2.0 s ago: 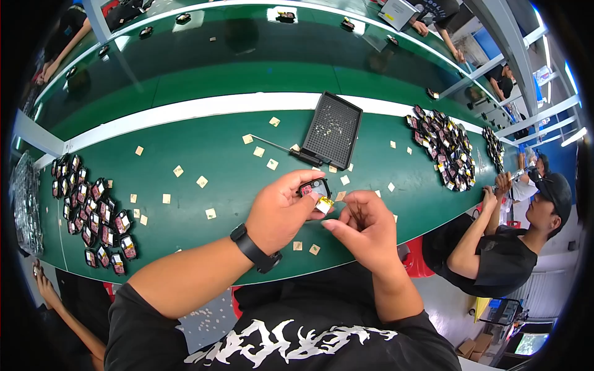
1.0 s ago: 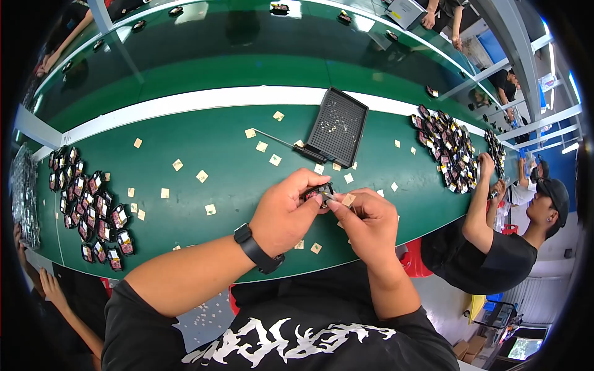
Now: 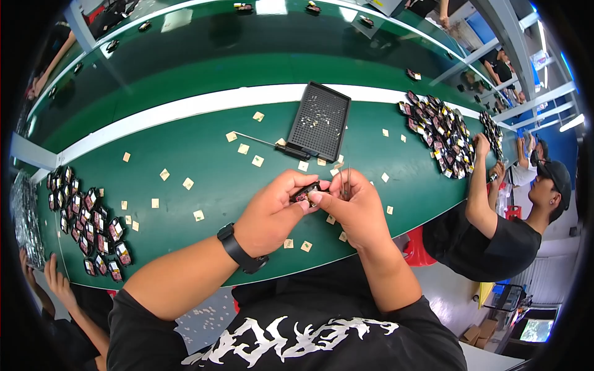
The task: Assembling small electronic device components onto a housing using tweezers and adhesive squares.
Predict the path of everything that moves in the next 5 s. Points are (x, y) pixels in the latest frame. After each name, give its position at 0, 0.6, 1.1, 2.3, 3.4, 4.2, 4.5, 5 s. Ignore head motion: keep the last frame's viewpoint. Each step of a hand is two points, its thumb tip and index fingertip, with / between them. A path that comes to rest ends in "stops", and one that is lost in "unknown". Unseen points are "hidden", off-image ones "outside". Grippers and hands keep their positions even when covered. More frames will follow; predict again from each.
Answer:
metal tweezers: (345, 185) (321, 179) hidden (334, 244) (324, 225) hidden hidden (424, 147)
black device housing with battery: (305, 194) (300, 197) (309, 194) (323, 209) (321, 211) (185, 219) (72, 224) hidden
left hand: (307, 203)/(318, 180) (302, 206)/(308, 190) (301, 206)/(313, 181) (301, 222)/(327, 191) (299, 222)/(325, 192) (187, 228)/(188, 205) (73, 228)/(67, 217) (66, 212)/(60, 205)
right hand: (315, 193)/(330, 190) (313, 197)/(312, 197) (352, 195)/(352, 206) (335, 243)/(346, 229) (345, 231)/(339, 218) (420, 182)/(426, 174) (430, 157)/(436, 141) (426, 151)/(431, 141)

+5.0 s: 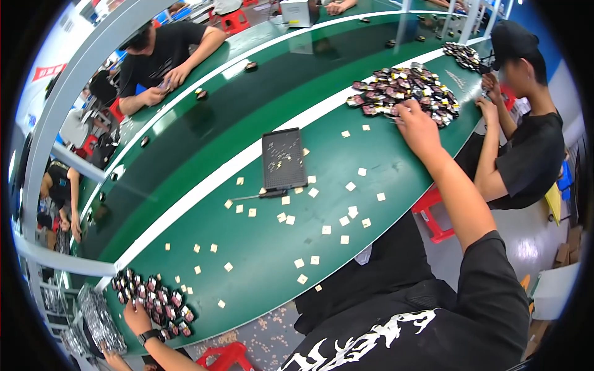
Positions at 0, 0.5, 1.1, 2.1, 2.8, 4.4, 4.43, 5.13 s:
metal tweezers: (395, 119) (390, 139) (326, 230) (306, 239) (309, 244) (313, 224) (311, 225) hidden
black device housing with battery: (399, 109) (392, 122) (292, 222) (287, 236) (291, 242) (290, 247) (289, 246) (283, 244)
left hand: (136, 302)/(130, 299) (298, 275)/(305, 245) (294, 237)/(293, 208) (289, 243)/(288, 226) (292, 248)/(298, 232) (288, 260)/(296, 231) (288, 259)/(295, 230) (286, 249)/(288, 226)
right hand: (399, 120)/(398, 109) (396, 134)/(395, 129) (304, 238)/(299, 225) (304, 249)/(312, 244) (304, 254)/(311, 253) (291, 242)/(301, 233) (292, 242)/(301, 234) (398, 135)/(406, 120)

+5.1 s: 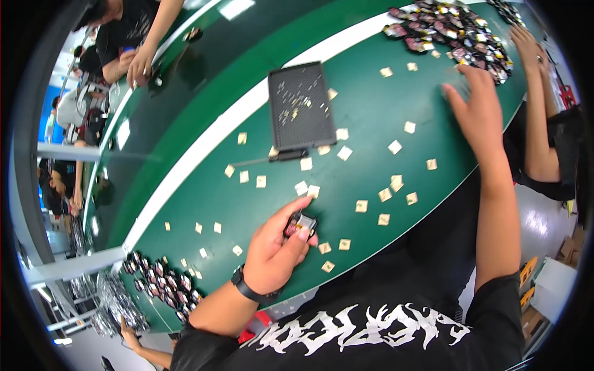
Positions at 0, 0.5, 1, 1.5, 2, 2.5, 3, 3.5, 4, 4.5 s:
metal tweezers: hidden hidden (421, 63) (416, 135) (339, 216) (339, 177) (323, 186) (330, 190) (345, 175) (334, 194)
black device housing with battery: (301, 226) (270, 251) (147, 276) (134, 271) hidden hidden hidden hidden hidden hidden
black device housing with battery: hidden hidden hidden (406, 105) (324, 188) (286, 182) (299, 192) stops
beige adhesive backing square: hidden hidden hidden hidden hidden hidden hidden (306, 187) (324, 164) hidden
left hand: (305, 234)/(306, 200) (266, 261)/(265, 248) (148, 276)/(144, 273) (150, 268)/(141, 265) (319, 189)/(330, 168) (292, 192)/(278, 166) (302, 201)/(294, 177) (300, 202)/(294, 174) (300, 200)/(294, 175) (302, 198)/(300, 178)
right hand: (449, 85)/(459, 67) (435, 56)/(428, 44) (432, 63)/(425, 49) (419, 121)/(417, 110) (350, 207)/(342, 200) (327, 182)/(338, 186) (335, 195)/(337, 189) (333, 195)/(337, 191) (328, 189)/(332, 175) (320, 201)/(317, 189)

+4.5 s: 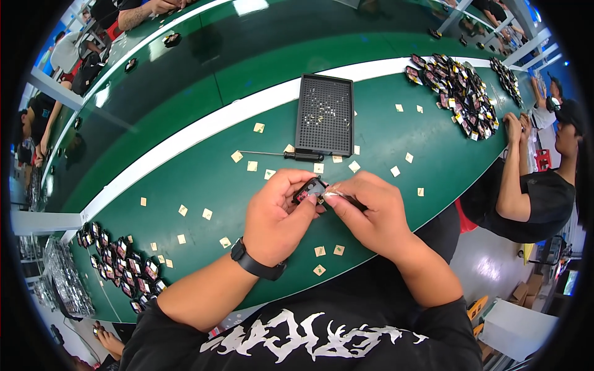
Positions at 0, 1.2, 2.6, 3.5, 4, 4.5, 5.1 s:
metal tweezers: (347, 198) (362, 187) (430, 130) (340, 223) (332, 226) stops
black device housing with battery: (310, 191) (322, 202) (317, 194) (327, 206) stops
black device housing with battery: hidden hidden (436, 117) (374, 181) stops
left hand: (312, 197)/(314, 178) (322, 214)/(327, 191) (310, 209)/(319, 174) (313, 225)/(335, 187) (315, 227)/(337, 187) (312, 226)/(338, 189) (309, 226)/(336, 191)
right hand: (332, 203)/(331, 192) (332, 199)/(345, 193) (434, 130)/(435, 123) (363, 231)/(356, 214) (356, 232)/(349, 216) (353, 231)/(351, 218) (353, 235)/(351, 225)

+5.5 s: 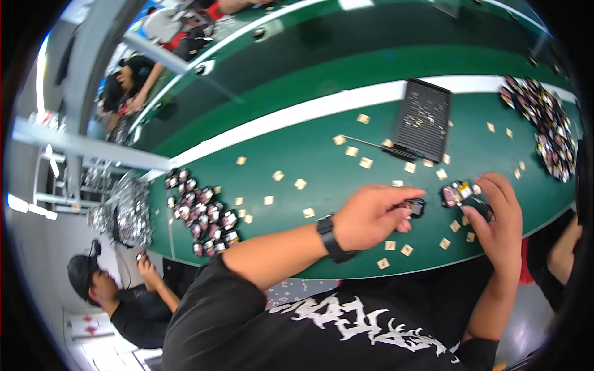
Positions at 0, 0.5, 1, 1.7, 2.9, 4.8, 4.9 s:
metal tweezers: (481, 206) (472, 198) (470, 200) (457, 197) (450, 197) stops
black device housing with battery: (412, 208) (290, 190) (188, 194) hidden hidden hidden hidden
black device housing with battery: (458, 193) (456, 189) (453, 189) (446, 184) (445, 184) (423, 179) (421, 179)
left hand: (403, 210)/(420, 189) (288, 192)/(293, 181) (194, 200)/(191, 191) unknown
right hand: (469, 214)/(480, 184) (465, 203)/(469, 174) (464, 204)/(472, 180) (450, 207)/(462, 175) (444, 201)/(454, 172) (450, 201)/(454, 193) (449, 204)/(453, 194)

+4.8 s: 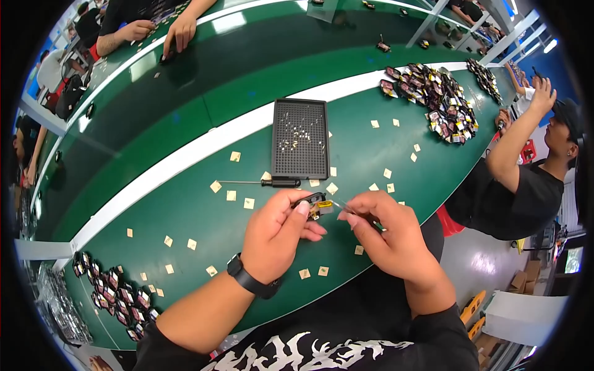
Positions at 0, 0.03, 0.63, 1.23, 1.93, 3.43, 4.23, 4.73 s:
metal tweezers: (353, 212) (351, 214) (333, 217) (334, 218) (338, 220) (346, 204) (415, 152) (420, 133)
black device housing with battery: (314, 204) (312, 205) (312, 205) (315, 205) (311, 211) (313, 219) (335, 236) (327, 293)
left hand: (303, 206)/(310, 196) (303, 206)/(311, 197) (304, 210)/(311, 201) (307, 213)/(314, 191) (311, 216)/(316, 197) (314, 227)/(319, 209) (331, 249)/(334, 208) (303, 314)/(330, 258)
right hand: (350, 216)/(351, 207) (349, 219)/(350, 209) (337, 224)/(341, 215) (337, 224)/(341, 216) (335, 224)/(330, 205) (325, 218)/(334, 213) (412, 153)/(415, 146) (415, 136)/(425, 122)

